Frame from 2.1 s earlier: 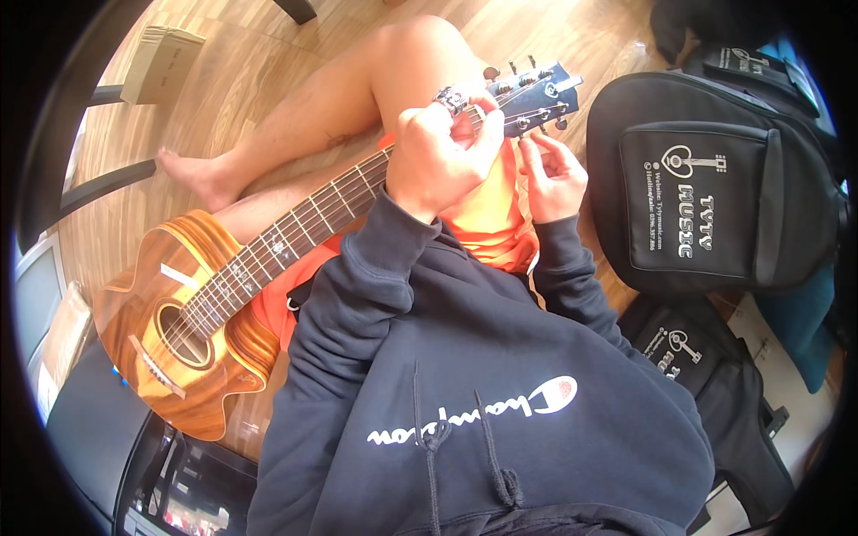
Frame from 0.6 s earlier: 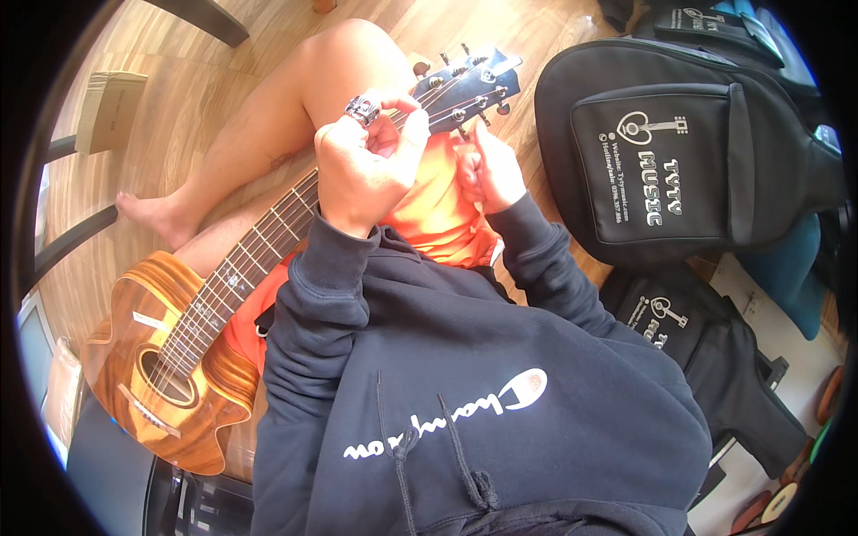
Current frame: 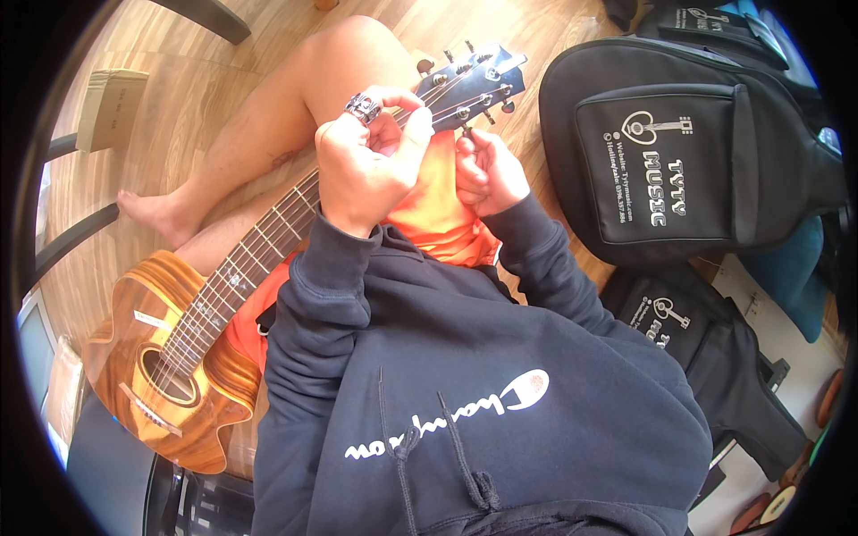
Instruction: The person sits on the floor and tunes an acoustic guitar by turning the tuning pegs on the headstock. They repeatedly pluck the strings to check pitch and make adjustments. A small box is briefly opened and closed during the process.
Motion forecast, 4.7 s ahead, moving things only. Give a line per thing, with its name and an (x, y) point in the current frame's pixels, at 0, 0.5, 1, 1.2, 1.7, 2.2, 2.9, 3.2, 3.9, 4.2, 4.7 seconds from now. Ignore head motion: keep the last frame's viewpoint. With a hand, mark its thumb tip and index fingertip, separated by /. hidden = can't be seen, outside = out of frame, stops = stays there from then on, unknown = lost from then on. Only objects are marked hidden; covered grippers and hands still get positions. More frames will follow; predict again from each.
right hand: (474, 129)/(463, 147) (478, 133)/(464, 149) (478, 131)/(471, 133) (477, 130)/(466, 142) (482, 128)/(472, 128) (474, 127)/(464, 140) (481, 127)/(472, 132) (487, 128)/(470, 146) (480, 132)/(468, 143) (483, 120)/(471, 141) (476, 127)/(475, 133)

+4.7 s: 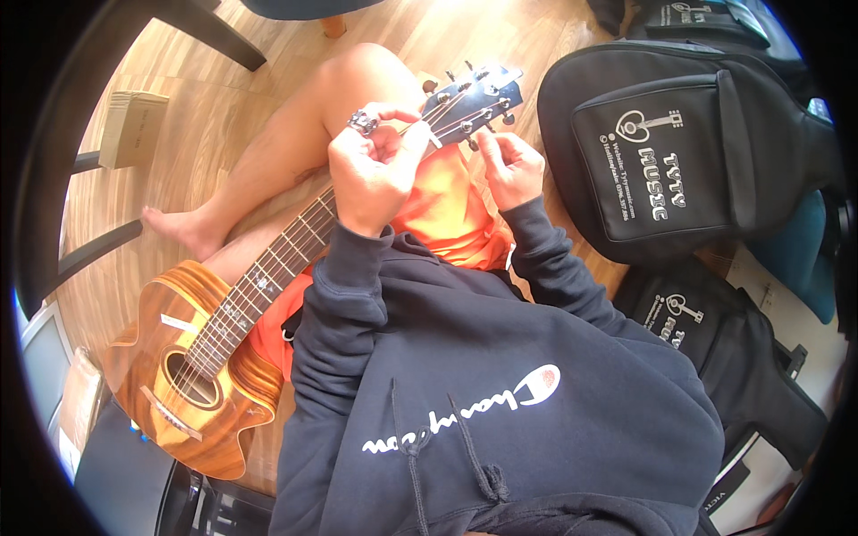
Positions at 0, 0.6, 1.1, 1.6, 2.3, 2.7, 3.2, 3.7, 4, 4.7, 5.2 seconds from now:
wooden acoustic guitar: (225, 330) (220, 347) (246, 316) (218, 352) (246, 320) (246, 322) (243, 337) (236, 339) (223, 346) (234, 335) (226, 358)
left hand: (414, 129)/(414, 122) (422, 138)/(422, 130) (204, 333)/(191, 324) (185, 426)/(183, 430) (189, 419)/(188, 420) (186, 419)/(186, 421) (186, 422)/(184, 424) (182, 424)/(181, 426) (185, 425)/(183, 426) (190, 418)/(187, 421) (195, 428)/(192, 430)
right hand: (479, 138)/(479, 144) (463, 122)/(466, 118) (486, 102)/(488, 102) (481, 109)/(487, 109) unknown

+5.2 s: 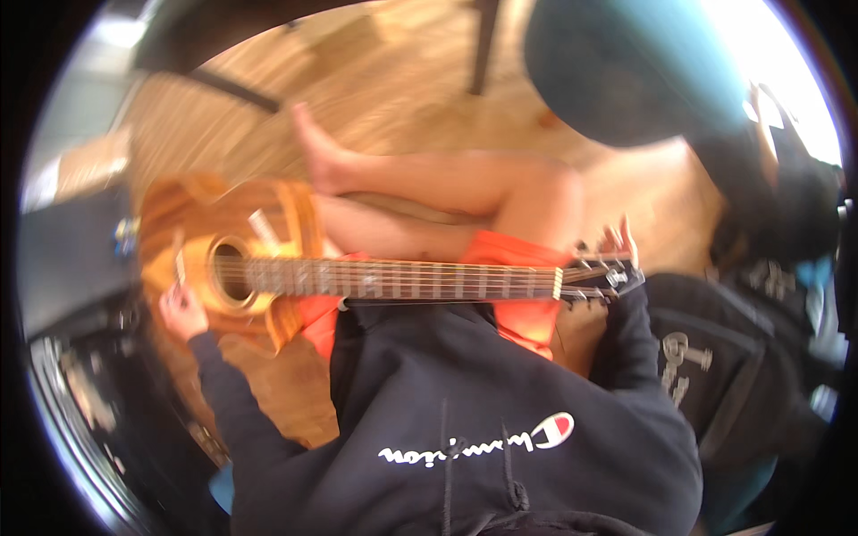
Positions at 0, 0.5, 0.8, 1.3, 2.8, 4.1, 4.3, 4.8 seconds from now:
wooden acoustic guitar: (282, 277) (297, 271) (296, 263) (290, 279) (294, 270) (224, 277) stops
silver metal capo: (631, 280) (631, 280) (631, 280) (623, 357) (432, 249) (172, 251) (177, 250) (181, 267)
left hand: (182, 287)/(176, 286) (174, 273)/(170, 272) (173, 264)/(169, 263) (171, 236)/(167, 234) (194, 274)/(184, 272) (233, 278)/(222, 276) (235, 278)/(226, 278) (237, 279)/(228, 280)
right hand: (627, 219)/(618, 238) (660, 263)/(609, 259) (657, 282)/(609, 277) (612, 352)/(576, 363) (517, 222)/(470, 156) (179, 267)/(172, 255) (180, 268)/(167, 256) (190, 272)/(168, 271)

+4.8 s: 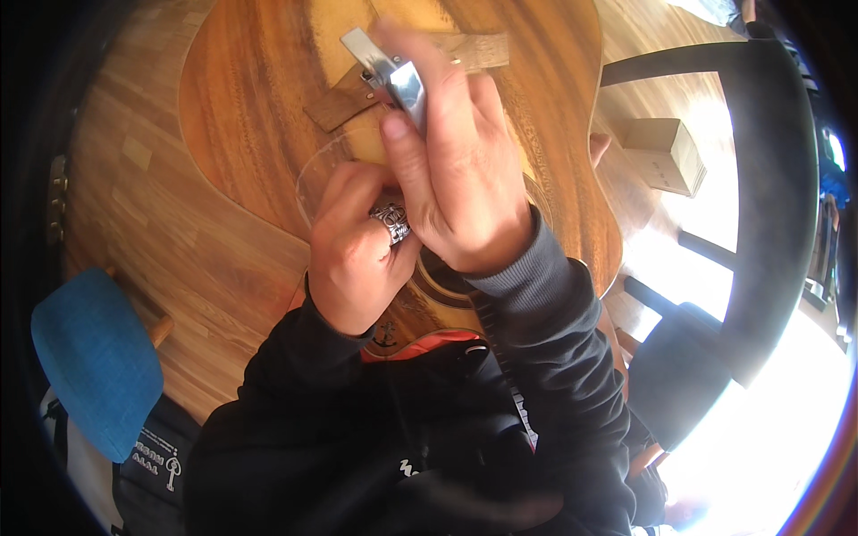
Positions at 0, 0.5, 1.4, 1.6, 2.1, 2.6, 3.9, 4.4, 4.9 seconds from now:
wooden acoustic guitar: (409, 194) (416, 195) (447, 188) (447, 183) (467, 290) (455, 272) (548, 380) (563, 395) (557, 389)
silver metal capo: (394, 76) (399, 103) (363, 103) (458, 127) (560, 441) (578, 430) (584, 451) (586, 455) (605, 457)
left hand: (415, 215)/(411, 206) (420, 210)/(421, 190) (341, 79)/(356, 61) (360, 64)/(358, 57) (324, 60)/(315, 64) (285, 8)/(273, 9) (505, 420)/(524, 418) (513, 389)/(524, 398) (522, 414)/(504, 420)
right hand: (396, 113)/(384, 50) (404, 149)/(412, 98) (353, 122)/(376, 116) (418, 171)/(435, 151) (539, 425)/(556, 426) (566, 417)/(570, 418) (573, 444)/(566, 435) (577, 454)/(568, 443) (601, 452)/(594, 449)

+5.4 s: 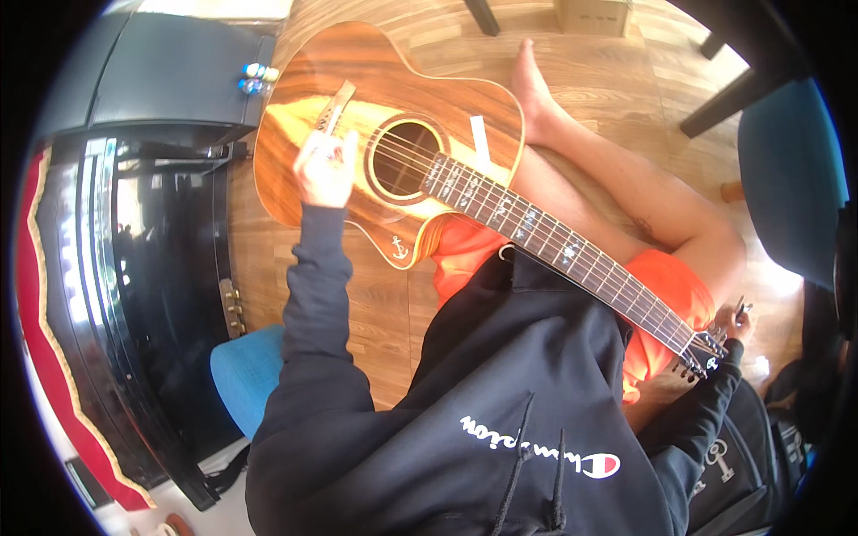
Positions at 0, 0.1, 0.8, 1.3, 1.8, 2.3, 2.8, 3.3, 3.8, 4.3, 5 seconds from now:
wooden acoustic guitar: (456, 184) (451, 190) (443, 183) (465, 189) (496, 187) (486, 182) (457, 180) (436, 176) (545, 202) stops
thin guitar string: (590, 301) (588, 299) (571, 287) hidden hidden hidden (657, 296) (546, 328) (513, 302) (562, 300) (618, 305)
left hand: (353, 136)/(345, 148) (306, 132)/(302, 131) (553, 285)/(555, 275) (677, 284)/(697, 273) (731, 305)/(740, 301) (733, 291)/(737, 285) (573, 285)/(554, 283) (364, 328)/(350, 326) (351, 281)/(345, 282) (297, 282)/(296, 283) (608, 273)/(619, 255)
right hand: (731, 308)/(737, 318) (729, 302)/(736, 310) (702, 406)/(685, 373) (712, 344)/(725, 333) (731, 326)/(745, 312) (727, 310)/(728, 303) (725, 308)/(732, 327) (732, 313)/(735, 330) (767, 413)/(767, 350) (619, 319)/(635, 287) (619, 319)/(628, 311)

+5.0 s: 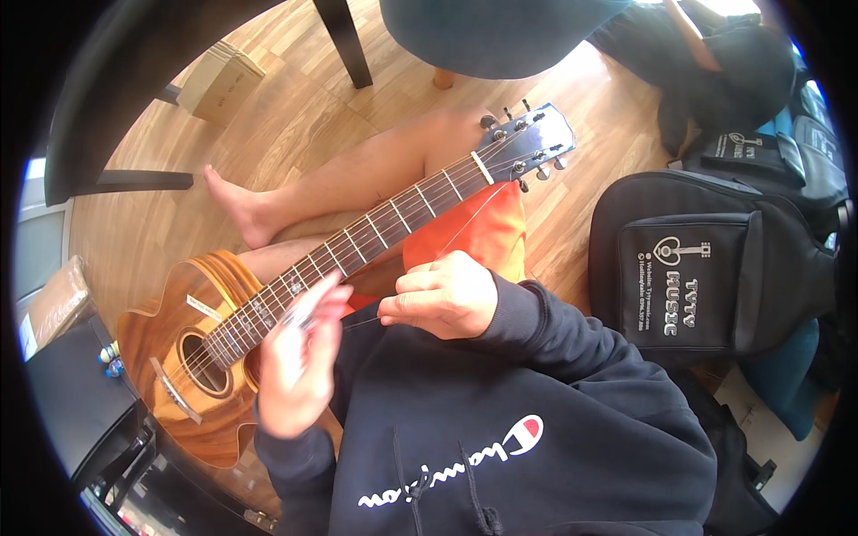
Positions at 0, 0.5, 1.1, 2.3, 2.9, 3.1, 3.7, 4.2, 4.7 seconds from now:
wooden acoustic guitar: (244, 330) (244, 330) (244, 330) (264, 311) (261, 314) stops
thin guitar string: (375, 319) (449, 249) hidden (457, 206) (428, 199) (423, 200) (413, 203) (403, 204) (403, 204)
left hand: (331, 315)/(338, 284) (474, 221)/(481, 231) (469, 216)/(464, 219) (472, 206)/(472, 208) (449, 186)/(414, 214) (442, 190)/(402, 214) (432, 192)/(381, 211) (427, 187)/(375, 209) (425, 186)/(371, 208)
right hand: (393, 324)/(387, 315) (403, 349)/(403, 343) (453, 317)/(463, 308) (522, 180)/(513, 186) (516, 186)/(528, 176) (518, 189)/(525, 178) (516, 184)/(518, 182) (519, 186)/(514, 184) (521, 190)/(528, 183)

